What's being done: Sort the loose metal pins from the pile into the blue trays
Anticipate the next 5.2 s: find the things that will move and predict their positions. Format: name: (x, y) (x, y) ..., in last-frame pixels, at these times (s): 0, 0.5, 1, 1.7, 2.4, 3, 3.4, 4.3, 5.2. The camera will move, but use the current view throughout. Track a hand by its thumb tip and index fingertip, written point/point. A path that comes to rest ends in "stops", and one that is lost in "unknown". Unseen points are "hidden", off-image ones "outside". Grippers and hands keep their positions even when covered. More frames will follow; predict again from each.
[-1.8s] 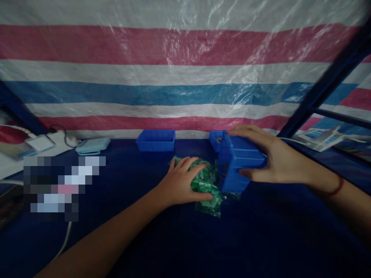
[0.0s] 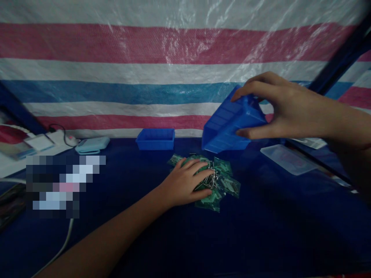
blue plastic tray: (233, 124) (195, 130) (192, 139) stops
pile of small green plastic bags: (210, 181) (210, 181) (210, 181) (210, 181) (208, 178) (200, 173) (200, 178) (201, 177) (203, 179)
left hand: (211, 193)/(214, 173) (212, 194)/(214, 173) (210, 184)/(211, 164) (165, 145)/(166, 141) (219, 198)/(218, 177) (215, 194)/(206, 166) (208, 178)/(203, 174) (212, 183)/(207, 170) (194, 200)/(197, 161)
right hand: (239, 138)/(229, 103) (202, 139)/(205, 127) (203, 145)/(202, 141) (206, 144)/(204, 138) (202, 151)/(197, 154) (210, 180)/(202, 169) (215, 179)/(204, 171) (218, 174)/(208, 170) (226, 201)/(214, 155)

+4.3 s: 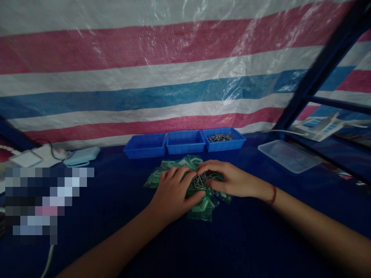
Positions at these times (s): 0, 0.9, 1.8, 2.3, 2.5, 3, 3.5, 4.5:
blue plastic tray: (223, 140) (223, 140) (223, 140) (223, 140) (224, 141) (235, 150) (225, 157) (202, 156)
pile of small green plastic bags: (191, 185) (196, 185) (199, 183) (201, 187) stops
left hand: (203, 192)/(198, 176) (185, 210)/(187, 167) (197, 188)/(194, 165) (199, 195)/(197, 177) (199, 195)/(197, 177) (199, 195)/(200, 173) (200, 196)/(199, 172) (200, 199)/(191, 160)
right hand: (208, 182)/(197, 177) (219, 209)/(205, 160) (205, 161)/(198, 161) (235, 136)/(242, 138) (241, 138)/(244, 141) (258, 133)/(260, 135) (240, 148)/(241, 131) (204, 175)/(202, 130)

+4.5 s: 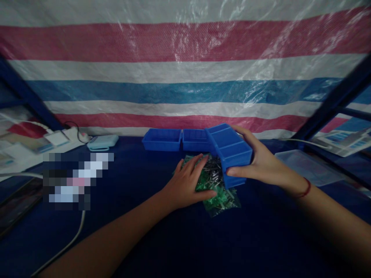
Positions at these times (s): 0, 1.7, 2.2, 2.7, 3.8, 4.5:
blue plastic tray: (228, 153) (259, 139) (252, 138) (244, 143) stops
left hand: (216, 195)/(209, 157) (215, 193)/(216, 168) (215, 193)/(217, 168) unknown
right hand: (227, 172)/(228, 128) (248, 150)/(277, 101) (261, 138)/(270, 126) (260, 140)/(258, 135) (249, 164)/(244, 149) (260, 201)/(243, 191)

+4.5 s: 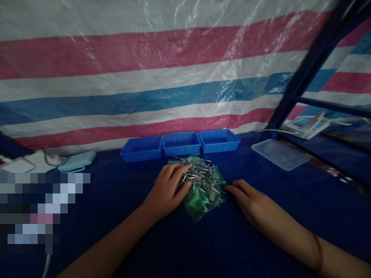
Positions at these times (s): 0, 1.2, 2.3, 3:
right hand: (239, 197)/(224, 189) (231, 198)/(236, 204) (251, 217)/(239, 209) (211, 179)/(206, 180)

